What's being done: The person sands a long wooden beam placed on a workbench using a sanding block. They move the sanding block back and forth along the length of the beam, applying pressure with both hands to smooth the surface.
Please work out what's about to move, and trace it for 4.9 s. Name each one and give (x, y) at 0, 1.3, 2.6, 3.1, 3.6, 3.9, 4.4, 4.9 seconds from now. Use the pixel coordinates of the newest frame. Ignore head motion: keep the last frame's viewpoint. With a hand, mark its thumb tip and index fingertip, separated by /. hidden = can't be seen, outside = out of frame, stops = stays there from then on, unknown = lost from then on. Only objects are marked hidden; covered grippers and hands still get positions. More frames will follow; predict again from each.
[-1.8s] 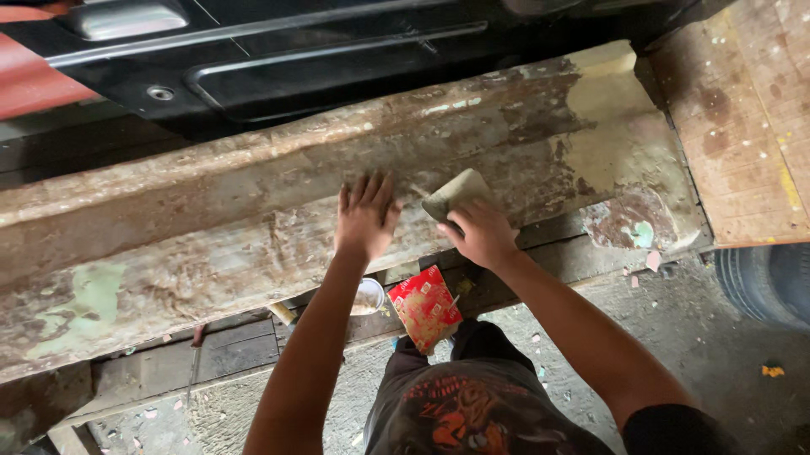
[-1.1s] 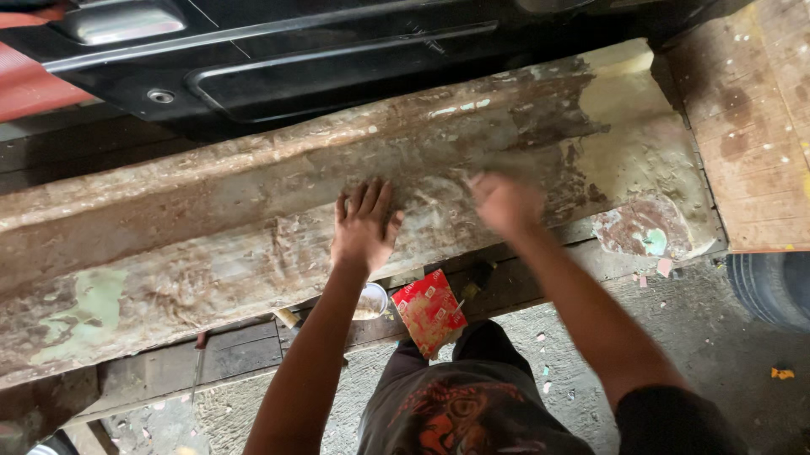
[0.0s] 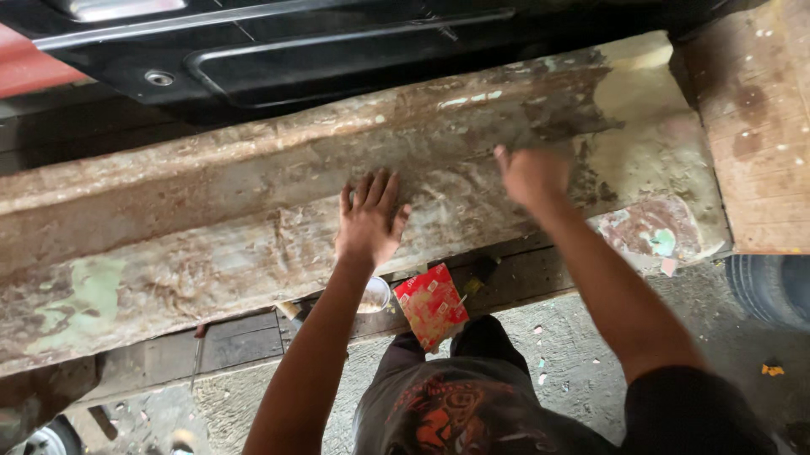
sandpaper sheet: (542, 164) (495, 208) (516, 184) (494, 193) (496, 187) (379, 248) (360, 244) (367, 237)
left hand: (407, 206)/(393, 172) (393, 205)/(379, 173) (343, 238)/(324, 206) (336, 237)/(321, 203) (317, 244)/(300, 207) (305, 246)/(281, 212) (301, 247)/(280, 215) (298, 247)/(280, 216)
right hand: (495, 149)/(517, 185) (461, 224)/(466, 196) (488, 197)/(486, 172) (463, 207)/(462, 194) (471, 198)/(468, 178) (373, 269)/(361, 254) (346, 277)/(339, 275) (358, 271)/(350, 269)

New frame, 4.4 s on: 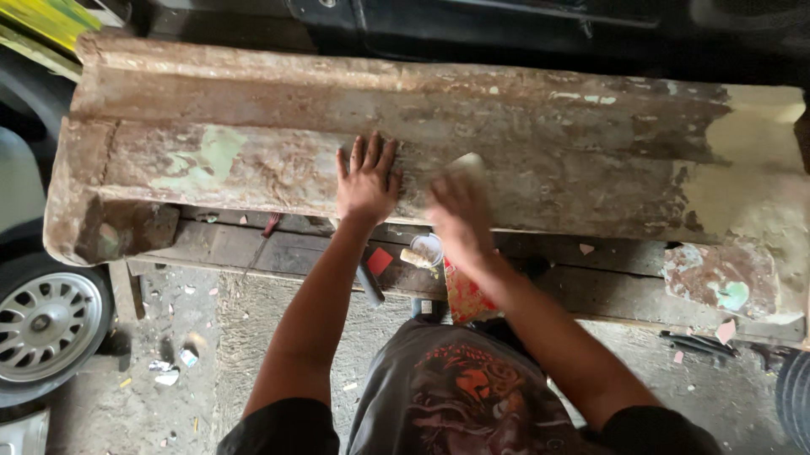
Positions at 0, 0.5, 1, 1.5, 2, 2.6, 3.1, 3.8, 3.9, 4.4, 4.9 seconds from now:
sandpaper sheet: (458, 181) (463, 180) (524, 179) (576, 163) (681, 212) (793, 288) (767, 310) (801, 310) (795, 316) (762, 318) (730, 323)
long worn beam-like panel with filler patches: (428, 145) (428, 145) (428, 145) (428, 145) (428, 145) (489, 161) (533, 154) (528, 166) (531, 163) (556, 173) (572, 191)
left hand: (398, 172)/(391, 138) (396, 172)/(390, 139) (394, 173)/(389, 140) (393, 171)/(389, 138) (413, 168)/(403, 130) (621, 226)/(628, 183) (718, 230)/(718, 190) (726, 240)/(727, 202) (727, 240)/(730, 202) (753, 271)/(776, 226) (742, 286)/(777, 241)
right hand: (433, 206)/(429, 201) (442, 208)/(437, 203) (491, 203)/(487, 181) (545, 171)/(551, 154) (647, 207)/(657, 195) (752, 293)/(764, 277) (741, 323)/(766, 309) (802, 322)/(803, 303) (779, 324)/(776, 311) (785, 329)/(768, 318) (760, 336)/(738, 317)

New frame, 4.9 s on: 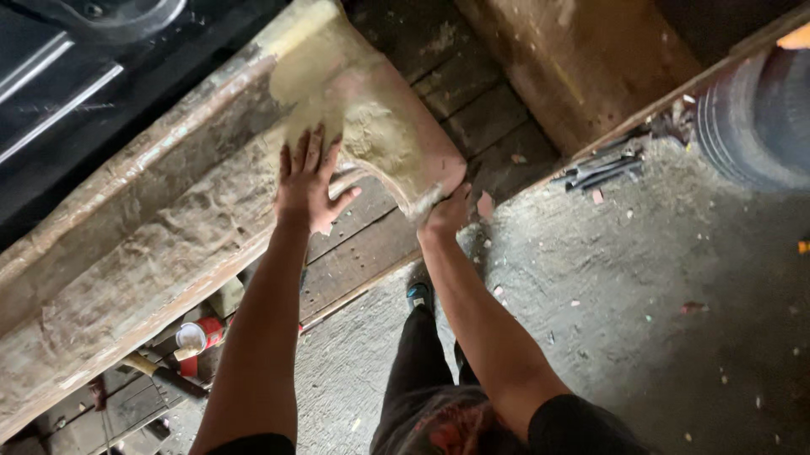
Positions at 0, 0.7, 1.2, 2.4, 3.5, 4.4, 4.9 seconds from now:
sandpaper sheet: (443, 196) (464, 218) (396, 163) (370, 127) (357, 114) (339, 108) (338, 96)
long worn beam-like panel with filler patches: (146, 234) (152, 222) (141, 231) (139, 231) (129, 242) (132, 243) (132, 236)
left hand: (359, 185)/(338, 129) (367, 180)/(346, 124) (337, 147)/(317, 116) (320, 141)/(295, 110) (321, 148)/(292, 112) (133, 217)/(110, 197) (116, 214)/(100, 199)
right hand: (464, 192)/(455, 181) (486, 216)/(473, 204) (391, 197)/(374, 191) (359, 158)/(350, 124) (351, 137)/(359, 126) (317, 129)/(344, 117) (321, 121)/(334, 101)

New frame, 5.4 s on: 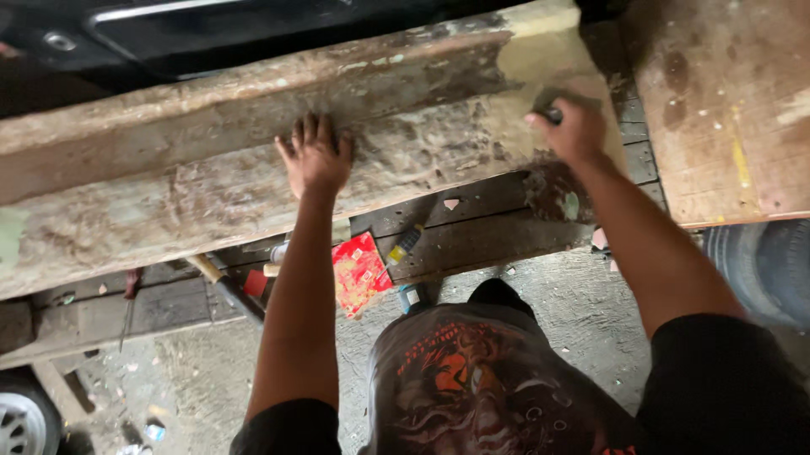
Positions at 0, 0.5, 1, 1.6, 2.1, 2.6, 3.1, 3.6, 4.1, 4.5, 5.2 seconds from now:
sandpaper sheet: (557, 107) (483, 137) (464, 134) (550, 149) (548, 178) (545, 202) (543, 181) (530, 160) (536, 145) (582, 125) (574, 130)
long worn beam-like panel with filler patches: (259, 152) (256, 152) (264, 152) (260, 153) (238, 158) (238, 171) (241, 169) (250, 165) (263, 160) (271, 160) (272, 157)
left hand: (344, 132)/(320, 110) (345, 134)/(320, 111) (344, 132)/(322, 111) (362, 150)/(353, 116) (415, 184)/(401, 147) (407, 184)/(392, 149) (409, 184)/(396, 147) (413, 182)/(404, 152) (419, 180)/(408, 151) stops
right hand: (532, 118)/(549, 109) (454, 153)/(472, 159) (434, 150)/(455, 160) (556, 179)/(527, 160) (559, 230)/(536, 196) (534, 217)/(537, 214) (542, 180)/(534, 182) (564, 132)/(526, 139) (583, 121)/(539, 122) (624, 104)/(609, 116) (627, 124)/(573, 112)

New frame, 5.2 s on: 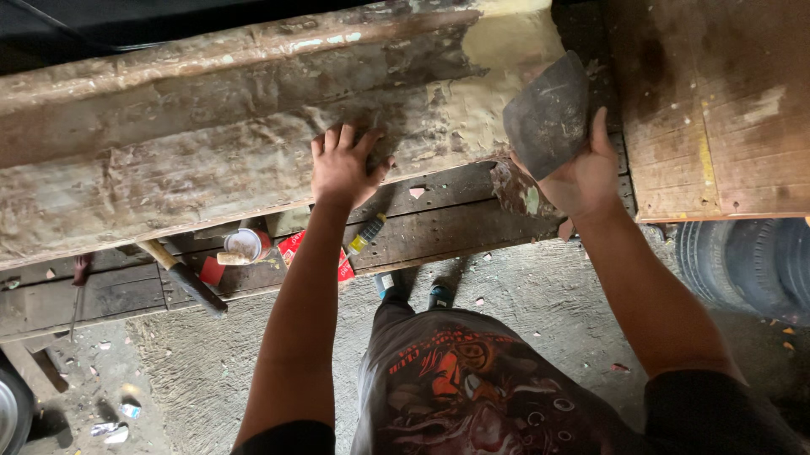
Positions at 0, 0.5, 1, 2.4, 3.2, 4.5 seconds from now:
sandpaper sheet: (548, 116) (526, 188) (521, 169) (533, 104) (378, 156) (389, 111)
long worn beam-like panel with filler patches: (218, 129) (219, 132) (207, 146) (207, 142) (210, 139) (220, 129)
left hand: (391, 164)/(379, 131) (388, 166)/(376, 129) (389, 171)/(373, 132) (390, 163)/(384, 129) (310, 141)/(277, 102) (293, 146)/(262, 114)
right hand: (604, 111)/(548, 97) (511, 208)/(519, 197) (527, 210)/(528, 193) (584, 72)/(549, 75) (434, 128)/(426, 123) (393, 151)/(379, 123)

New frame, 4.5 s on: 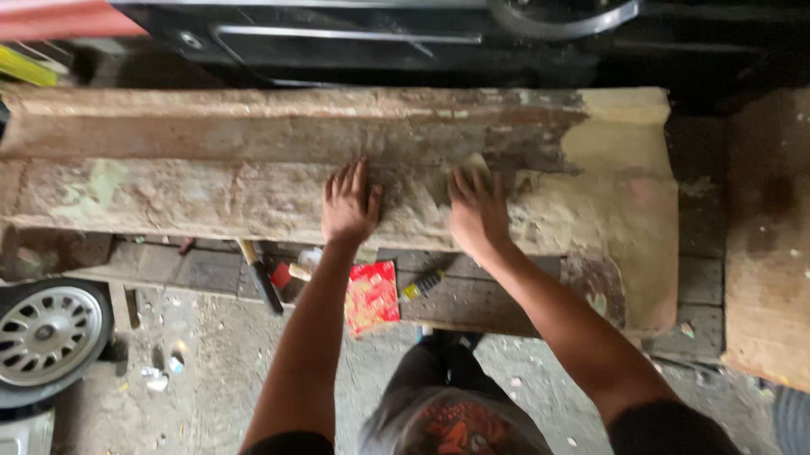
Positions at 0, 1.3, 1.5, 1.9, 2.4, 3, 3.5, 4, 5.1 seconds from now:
sandpaper sheet: (468, 181) (415, 199) (399, 166) (405, 175) (406, 184) (483, 186) (501, 199) (534, 182) (471, 206)
long worn beam-like panel with filler patches: (327, 164) (331, 161) (317, 158) (301, 163) (300, 165) (310, 168) (302, 175) (321, 162) (339, 166)
left hand: (378, 190)/(362, 159) (361, 181)/(356, 161) (354, 177)/(345, 158) (356, 179)/(342, 153) (363, 183)/(355, 155) (373, 185)/(365, 159) (386, 208)/(380, 174) stops
right hand: (462, 215)/(457, 188) (414, 213)/(415, 186) (398, 201)/(396, 171) (401, 207)/(399, 172) (401, 207)/(404, 174) (453, 200)/(468, 171) (477, 219)/(483, 200) (516, 204)/(526, 183) (476, 243)/(457, 218)

